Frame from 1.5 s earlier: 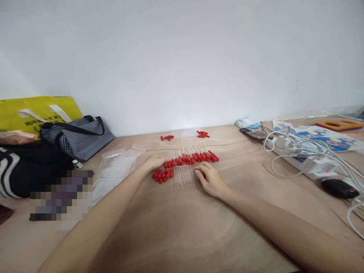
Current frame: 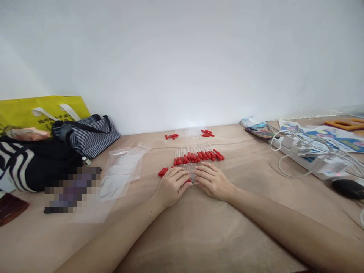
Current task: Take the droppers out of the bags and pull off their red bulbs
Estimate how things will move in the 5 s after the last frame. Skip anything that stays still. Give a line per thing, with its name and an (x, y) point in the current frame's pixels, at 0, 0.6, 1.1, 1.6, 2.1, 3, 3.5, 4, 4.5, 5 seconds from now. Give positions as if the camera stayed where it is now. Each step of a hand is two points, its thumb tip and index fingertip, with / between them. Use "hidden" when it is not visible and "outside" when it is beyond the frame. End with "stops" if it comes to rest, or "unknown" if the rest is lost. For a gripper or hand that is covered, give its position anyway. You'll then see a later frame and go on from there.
red rubber bulb: (188, 180) (189, 185) (164, 167) (162, 161) (166, 166) stops
clear glass dropper tube: (194, 181) (195, 185) (206, 171) (201, 171) (200, 176) (201, 176) (201, 176) hidden hidden hidden
red rubber bulb: (175, 162) (175, 162) (175, 162) (175, 162) (175, 162) (174, 162) (167, 153) (182, 180) (187, 181) (190, 185)
clear glass dropper tube: (177, 153) (177, 153) (177, 153) (177, 153) (177, 153) (176, 152) (168, 140) (194, 178) (194, 181) (195, 184)
left hand: (191, 182)/(192, 177) (190, 187)/(190, 185) (166, 169)/(169, 169) (165, 162)/(161, 161) (165, 159)/(164, 162) (177, 158)/(172, 160) (169, 148)/(170, 152) (186, 182)/(184, 182) (189, 183)/(192, 177) (190, 186)/(191, 187)
right hand: (196, 182)/(193, 180) (197, 185)/(196, 184) (209, 173)/(205, 171) (206, 168)/(199, 167) (198, 174)/(194, 170) (203, 168)/(199, 167) (204, 168)/(201, 166) (197, 183)/(194, 172) (195, 183)/(192, 180) (198, 185)/(194, 184)

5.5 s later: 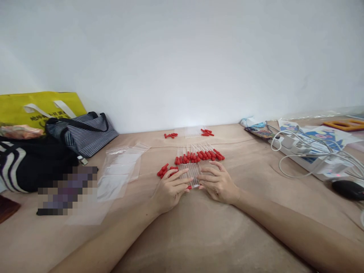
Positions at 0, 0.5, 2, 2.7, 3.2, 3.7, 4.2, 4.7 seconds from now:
red rubber bulb: (189, 187) (169, 165) hidden hidden hidden hidden hidden hidden
clear glass dropper tube: (196, 187) (201, 169) (204, 175) hidden hidden hidden hidden hidden
red rubber bulb: (176, 161) (176, 161) (177, 158) (186, 179) (188, 180) (189, 182) (191, 187) (179, 181)
clear glass dropper tube: (177, 152) (177, 152) (178, 150) (199, 176) (197, 179) (195, 182) (197, 185) (205, 175)
left hand: (188, 187)/(191, 190) (167, 169)/(171, 162) (181, 161)/(175, 162) (184, 182)/(183, 182) (188, 183)/(189, 177) (189, 184)/(191, 182) (190, 189)/(192, 189) (177, 181)/(181, 179)
right hand: (200, 187)/(196, 187) (209, 170)/(203, 168) (209, 168)/(206, 172) (202, 182)/(198, 167) (199, 180)/(196, 179) (197, 184)/(192, 181) (199, 185)/(195, 185) (210, 175)/(205, 173)

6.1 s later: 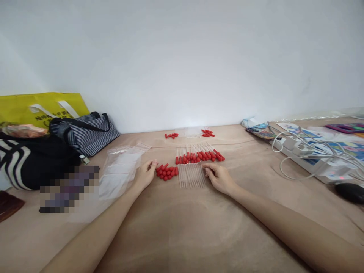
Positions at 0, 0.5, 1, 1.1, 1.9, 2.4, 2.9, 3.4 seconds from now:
red rubber bulb: (177, 160) (177, 160) (178, 161) (176, 160) (190, 184) (189, 185) (188, 190) (174, 187)
clear glass dropper tube: (177, 151) (177, 151) (179, 151) (179, 151) (195, 184) (196, 184) (197, 188) (212, 171)
left hand: (157, 162)/(158, 167) (164, 160)/(162, 162) (179, 157)/(176, 160) (178, 156)/(175, 160) (187, 183)/(187, 182) (191, 185)/(188, 184) (190, 190)/(183, 193) (175, 185)/(177, 187)
right hand: (207, 170)/(201, 168) (209, 169)/(203, 167) (210, 169)/(204, 167) (210, 169)/(204, 166) (198, 186)/(192, 182) (200, 185)/(197, 184) (202, 188)/(201, 188) (217, 176)/(212, 176)

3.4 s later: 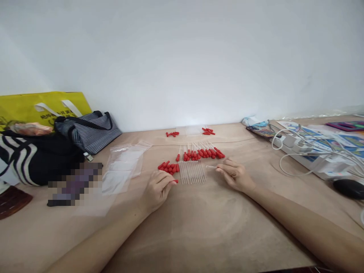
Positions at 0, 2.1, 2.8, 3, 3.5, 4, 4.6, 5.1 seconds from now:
red rubber bulb: (178, 158) hidden (191, 179) (189, 181) (191, 186) (163, 159) (157, 164) hidden
clear glass dropper tube: (180, 149) hidden (196, 179) (196, 181) (198, 185) (204, 161) (205, 169) (207, 171)
right hand: (217, 172)/(212, 172) (210, 165)/(206, 161) (198, 182)/(195, 179) (198, 182)/(194, 180) (201, 185)/(200, 185) (210, 168)/(205, 166) stops

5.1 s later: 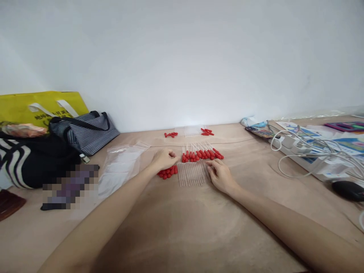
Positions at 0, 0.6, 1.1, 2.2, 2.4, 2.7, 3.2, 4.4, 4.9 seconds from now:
red rubber bulb: (183, 158) (176, 155) (184, 182) (186, 183) (189, 185) (189, 188) (168, 166) hidden hidden
clear glass dropper tube: (183, 149) (180, 145) (196, 180) (195, 182) (194, 185) (195, 187) (205, 164) (208, 173) (208, 173)
left hand: (178, 158)/(174, 161) (177, 158)/(173, 163) (183, 184)/(181, 183) (189, 186)/(190, 180) (189, 187)/(192, 182) (189, 189)/(191, 189) (164, 168)/(167, 163) (154, 154)/(154, 154) (176, 153)/(170, 157)
right hand: (210, 168)/(204, 166) (209, 167)/(206, 161) (198, 185)/(194, 176) (196, 185)/(194, 184) (196, 186)/(193, 184) (197, 188)/(194, 188) (213, 168)/(209, 166) stops

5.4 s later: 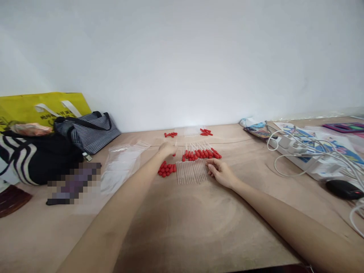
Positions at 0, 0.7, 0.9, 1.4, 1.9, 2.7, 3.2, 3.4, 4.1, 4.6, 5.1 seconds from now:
red rubber bulb: (173, 154) (178, 180) (181, 183) (183, 182) (183, 187) (150, 172) (152, 169) (153, 169) (151, 169) (151, 169) hidden
clear glass dropper tube: (175, 145) (189, 179) (189, 182) (189, 182) (190, 186) (211, 159) (207, 170) (208, 171) (209, 172) (209, 172) hidden
glass dropper with red bulb: hidden (214, 151) (214, 151) (214, 151) (214, 151) (214, 151) (214, 151) (214, 151) (211, 151) (209, 151) (194, 178)
left hand: (179, 142)/(177, 140) (183, 179)/(181, 178) (185, 182)/(184, 180) (185, 183)/(187, 181) (186, 188)/(185, 188) (149, 173)/(147, 168) (154, 170)/(152, 170) (151, 168)/(149, 168) (173, 180)/(174, 182) (174, 180)/(175, 181) (187, 181)/(188, 178)
right hand: (209, 166)/(205, 164) (195, 184)/(192, 173) (191, 184)/(191, 181) (191, 184)/(189, 182) (193, 187)/(192, 187) (217, 163)/(212, 161) (208, 167)/(207, 165) (210, 164)/(207, 164) (203, 158)/(197, 153) (205, 152)/(200, 149) (203, 175)/(197, 176)

